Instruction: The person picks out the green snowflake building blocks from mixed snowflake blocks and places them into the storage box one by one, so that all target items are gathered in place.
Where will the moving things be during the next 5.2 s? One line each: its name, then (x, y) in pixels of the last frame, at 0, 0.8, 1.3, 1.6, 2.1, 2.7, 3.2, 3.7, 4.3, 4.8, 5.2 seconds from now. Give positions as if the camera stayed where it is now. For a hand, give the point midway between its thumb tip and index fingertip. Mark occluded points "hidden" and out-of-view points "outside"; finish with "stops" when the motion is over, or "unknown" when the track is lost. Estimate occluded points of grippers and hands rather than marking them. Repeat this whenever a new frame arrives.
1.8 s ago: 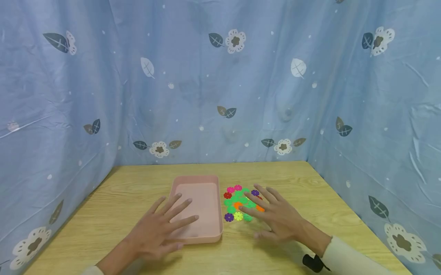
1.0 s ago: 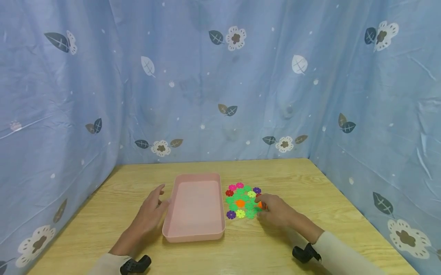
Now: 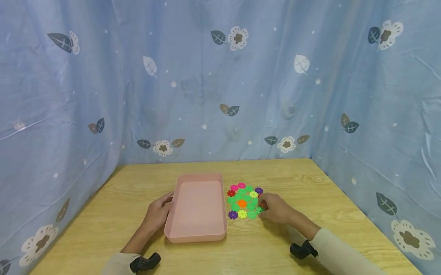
green snowflake block: (259, 209) (250, 200) (230, 189) (217, 185) (197, 190) (185, 197) stops
right hand: (260, 213) (252, 200) (232, 189) (217, 184) (197, 189) (187, 197) (187, 197) (185, 194) (197, 190) (207, 184) (228, 177)

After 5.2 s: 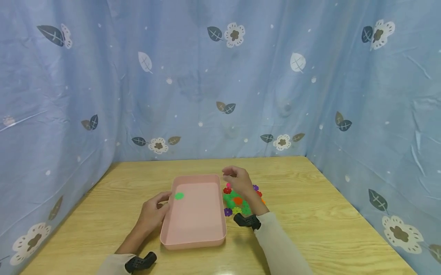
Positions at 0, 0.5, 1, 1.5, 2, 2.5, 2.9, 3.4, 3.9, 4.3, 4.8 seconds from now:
green snowflake block: (245, 186) (245, 186) (245, 186) (244, 184) (244, 184) (232, 174) (214, 174) (197, 180) (187, 186) (185, 195) (186, 197)
right hand: (224, 174) (243, 179) (244, 185) (245, 185) (245, 182) (234, 173) (216, 171) (198, 178) (189, 185) (189, 194) (189, 196)

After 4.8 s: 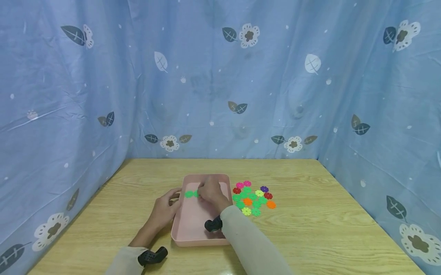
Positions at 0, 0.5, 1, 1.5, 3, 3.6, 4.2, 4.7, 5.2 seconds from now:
green snowflake block: (247, 190) (247, 190) (247, 190) (247, 190) (247, 190) (245, 188) (244, 179) (236, 175) (224, 177)
right hand: (199, 193) (198, 188) (196, 177) (215, 168) (248, 189) (249, 190) (245, 179) (237, 173) (225, 176)

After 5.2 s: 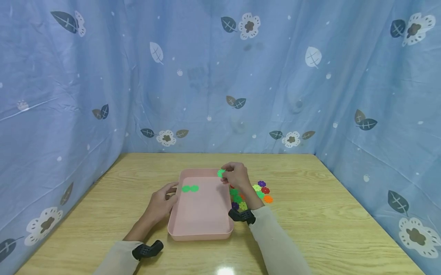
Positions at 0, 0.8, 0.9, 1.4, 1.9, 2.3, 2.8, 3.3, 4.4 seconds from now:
green snowflake block: (221, 173) (208, 181) (207, 183) (205, 187) stops
right hand: (223, 172) (209, 180) (209, 181) (207, 187) (206, 186) (206, 186) (208, 182) (220, 174) (239, 184)

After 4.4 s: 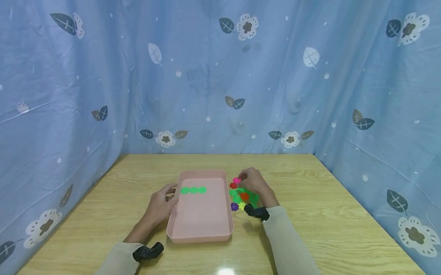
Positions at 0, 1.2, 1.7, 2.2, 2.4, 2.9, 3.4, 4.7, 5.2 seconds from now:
green snowflake block: (240, 190) (238, 178) (227, 174) (213, 179) (211, 183) (211, 189) stops
right hand: (239, 184) (238, 177) (229, 173) (215, 176) (214, 180) (216, 189) (213, 186) (231, 183) (232, 194)

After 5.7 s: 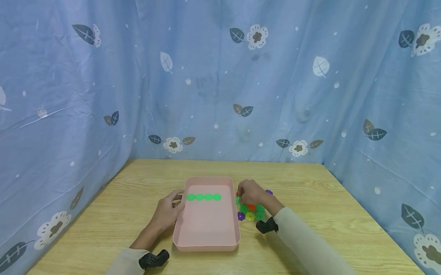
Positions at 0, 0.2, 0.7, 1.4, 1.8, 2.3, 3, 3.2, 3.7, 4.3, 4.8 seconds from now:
green snowflake block: (238, 200) (239, 198) (233, 185) (226, 195) stops
right hand: (240, 201) (241, 197) (236, 183) (227, 193) (227, 195) (227, 196) (237, 184) (245, 187) (257, 198) (259, 202) (259, 201)

